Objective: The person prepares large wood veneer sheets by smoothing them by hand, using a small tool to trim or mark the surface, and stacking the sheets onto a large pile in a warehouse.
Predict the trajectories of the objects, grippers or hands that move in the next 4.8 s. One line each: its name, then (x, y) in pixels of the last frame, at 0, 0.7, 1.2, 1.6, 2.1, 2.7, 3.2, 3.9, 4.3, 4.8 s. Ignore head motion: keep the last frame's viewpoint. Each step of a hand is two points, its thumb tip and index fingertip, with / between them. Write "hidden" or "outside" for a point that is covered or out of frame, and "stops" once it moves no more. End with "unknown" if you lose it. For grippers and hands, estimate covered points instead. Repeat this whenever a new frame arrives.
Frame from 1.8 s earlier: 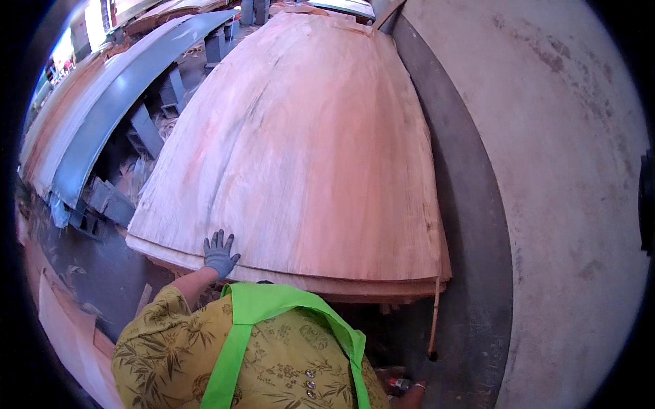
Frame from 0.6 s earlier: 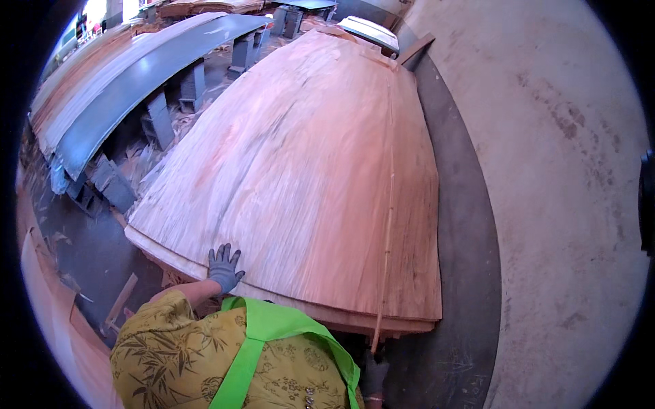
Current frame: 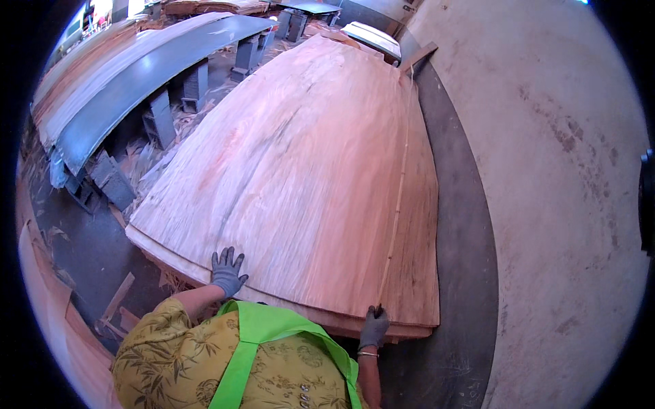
long bamboo stick: (400, 194) (366, 195) (398, 208) (400, 215) (404, 220) (414, 193) (328, 167) (322, 108) (297, 106) (292, 111)
small black-handled knife: hidden hidden hidden hidden hidden hidden (365, 315) (331, 209) (322, 190) (318, 206)
right hand: (372, 310)/(375, 312) (358, 314)/(359, 319) (371, 334)/(371, 340) (367, 343)/(368, 345) (368, 349)/(371, 351) (394, 299)/(396, 304) (358, 313)/(362, 317) (320, 207)/(320, 213) (311, 188)/(311, 193) (310, 195)/(309, 200)

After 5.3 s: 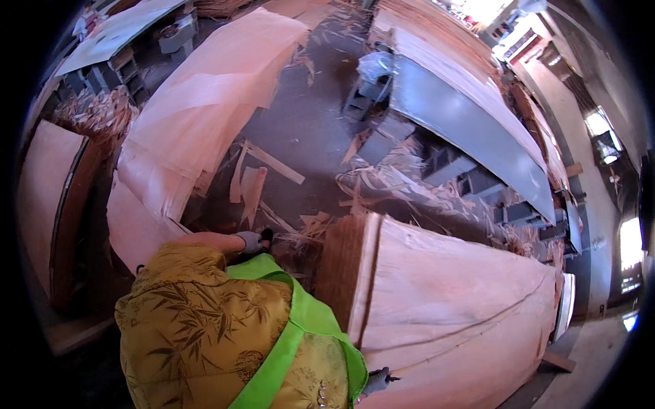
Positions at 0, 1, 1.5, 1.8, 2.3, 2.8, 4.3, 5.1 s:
long bamboo stick: (476, 335) (470, 100) (415, 46) (396, 26) (394, 29) (411, 28) (417, 34) (417, 37)
large thin wood veneer sheet: (471, 87) (471, 87) (471, 87) (471, 87) (471, 87) (471, 87) (425, 49) (425, 44)
small black-handled knife: (389, 378) (400, 133) (390, 58) (364, 39) (395, 50) (399, 57) (399, 54) (402, 46)
left hand: (264, 247)/(259, 247) (299, 113)/(301, 114) (345, 50)/(348, 53) (350, 29)/(353, 33) (341, 18)/(342, 19) (373, 18)/(371, 19) (379, 24)/(377, 24) (378, 25)/(375, 25)
right hand: (387, 369)/(382, 373) (408, 144)/(405, 149) (386, 55)/(384, 56) (363, 37)/(360, 39) (391, 48)/(391, 51) (395, 54)/(395, 57) (396, 52)/(397, 54) (399, 45)/(402, 46)

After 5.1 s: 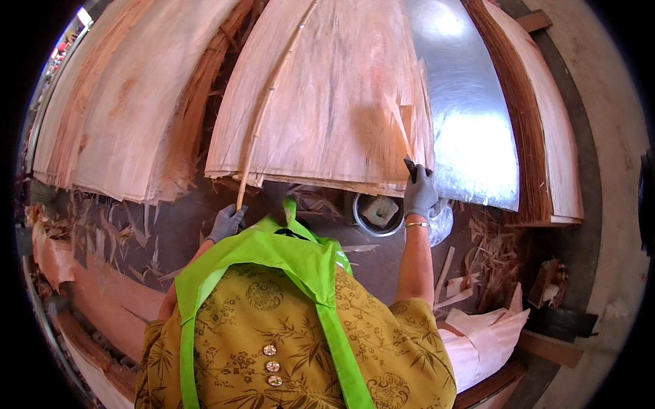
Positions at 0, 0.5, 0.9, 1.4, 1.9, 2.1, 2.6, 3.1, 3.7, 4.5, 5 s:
long bamboo stick: (270, 92) (268, 91) (268, 90) (268, 93) (269, 94) (270, 94) (279, 72) (292, 43) (282, 102) (274, 189) hidden
large thin wood veneer sheet: (333, 82) (333, 79) (330, 76) (332, 82) (332, 83) (333, 81) (325, 69) (324, 48) (286, 33) (265, 44) (252, 74)
small black-handled knife: (410, 167) (413, 155) (370, 140) (427, 153) (383, 148) (322, 135) (367, 106) (358, 103) (295, 48) (306, 90) (282, 150)
left hand: (245, 209)/(243, 215) (242, 208)/(240, 215) (243, 210)/(240, 217) (243, 214)/(241, 221) (244, 215)/(241, 223) (246, 215)/(244, 222) (243, 215)/(245, 212) (247, 210)/(248, 211) (249, 169)/(248, 168) (273, 200)/(273, 206) (266, 206)/(271, 208)
right hand: (413, 175)/(417, 169) (406, 160)/(411, 163) (376, 148)/(382, 146) (417, 152)/(418, 156) (376, 151)/(381, 149) (327, 142)/(333, 141) (352, 111)/(362, 111) (351, 104)/(359, 110) (291, 57)/(300, 48) (288, 92)/(287, 99) (269, 150)/(271, 154)

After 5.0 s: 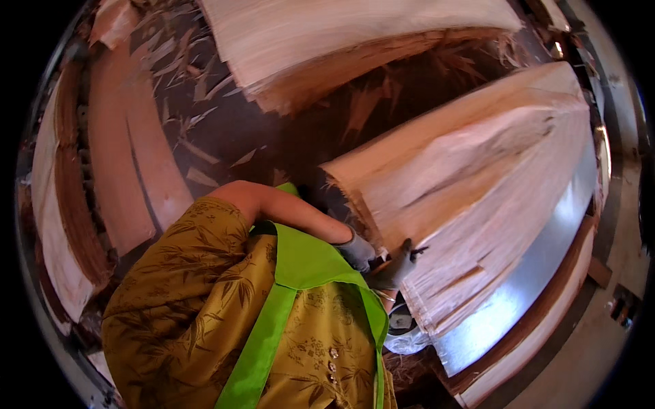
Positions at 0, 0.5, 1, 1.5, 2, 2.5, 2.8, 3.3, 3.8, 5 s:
large thin wood veneer sheet: (461, 158) (443, 151) (453, 115) (480, 98) (507, 85) (532, 147) (530, 185) (523, 245) (522, 243) (535, 262)
small black-handled knife: (417, 252) (417, 288) (421, 288) (500, 316) (537, 337) (506, 363) (498, 367) (497, 363) (489, 353) (481, 339)
left hand: (362, 269)/(360, 267) (321, 176)/(325, 187) (324, 139)/(328, 142) (345, 77)/(356, 60) (370, 85)/(391, 49) (427, 206)/(458, 168) (437, 216)/(443, 182) (438, 192)/(437, 175) (419, 202)/(420, 186) (405, 190)/(404, 182)
right hand: (410, 240)/(406, 240) (409, 270)/(419, 278) (410, 271)/(411, 276) (484, 297)/(481, 305) (525, 315)/(518, 320) (499, 351)/(493, 358) (496, 356)/(490, 361) (496, 354)/(491, 359) (485, 348)/(481, 351) (479, 340)/(472, 343)

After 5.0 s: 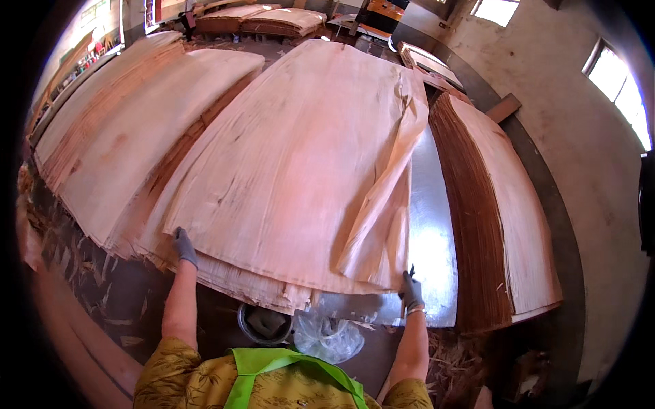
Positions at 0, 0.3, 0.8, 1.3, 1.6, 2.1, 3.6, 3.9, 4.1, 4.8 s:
long bamboo stick: hidden hidden (370, 349) (434, 301) (460, 304) (502, 314) (535, 268) stops
large thin wood veneer sheet: (307, 164) (306, 177) (304, 193) (339, 199) (388, 217) (374, 226) (366, 237) (377, 242) (379, 235) (381, 230)
small black-handled knife: (410, 273) hidden hidden hidden hidden hidden (480, 324) (463, 319) (464, 310) (476, 320)
left hand: (188, 229)/(189, 226) (186, 238)/(183, 235) (253, 257)/(240, 238) (392, 315)/(384, 285) (395, 319)/(389, 300) (348, 295)/(337, 282) (306, 299)/(296, 297) (309, 292)/(311, 295) (323, 281)/(325, 287) (304, 296)/(305, 296)
right hand: (410, 276)/(407, 287) (387, 324)/(385, 333) (358, 391)/(358, 397) (389, 404)/outside (405, 406)/outside (445, 402)/(443, 406) (474, 325)/(472, 323) (456, 319)/(455, 319) (458, 310)/(459, 311) (467, 319)/(470, 318)

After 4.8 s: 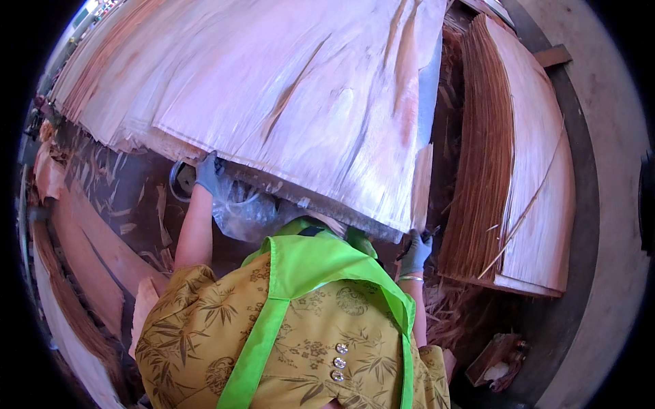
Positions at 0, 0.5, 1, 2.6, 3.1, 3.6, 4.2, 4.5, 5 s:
large thin wood veneer sheet: (312, 92) (323, 101) (321, 112) (317, 122) (335, 114) stops
small black-handled knife: (427, 235) (411, 236) (406, 238) (360, 243) (441, 221) (418, 169) (417, 185) (433, 192) (374, 135)
left hand: (214, 152)/(216, 153) (212, 149)/(213, 153) (206, 149)/(206, 150) (281, 193)/(283, 181) (375, 203)/(382, 194) (398, 173)/(401, 166) (406, 170)/(411, 167) (403, 168)/(416, 164) (329, 136)/(316, 119)
right hand: (415, 229)/(420, 229) (400, 233)/(403, 232) (397, 234)/(399, 232) (357, 249)/(355, 249) (441, 228)/(440, 227) (420, 169)/(416, 169) (413, 189)/(411, 189) (430, 196)/(431, 198) (378, 138)/(374, 140)

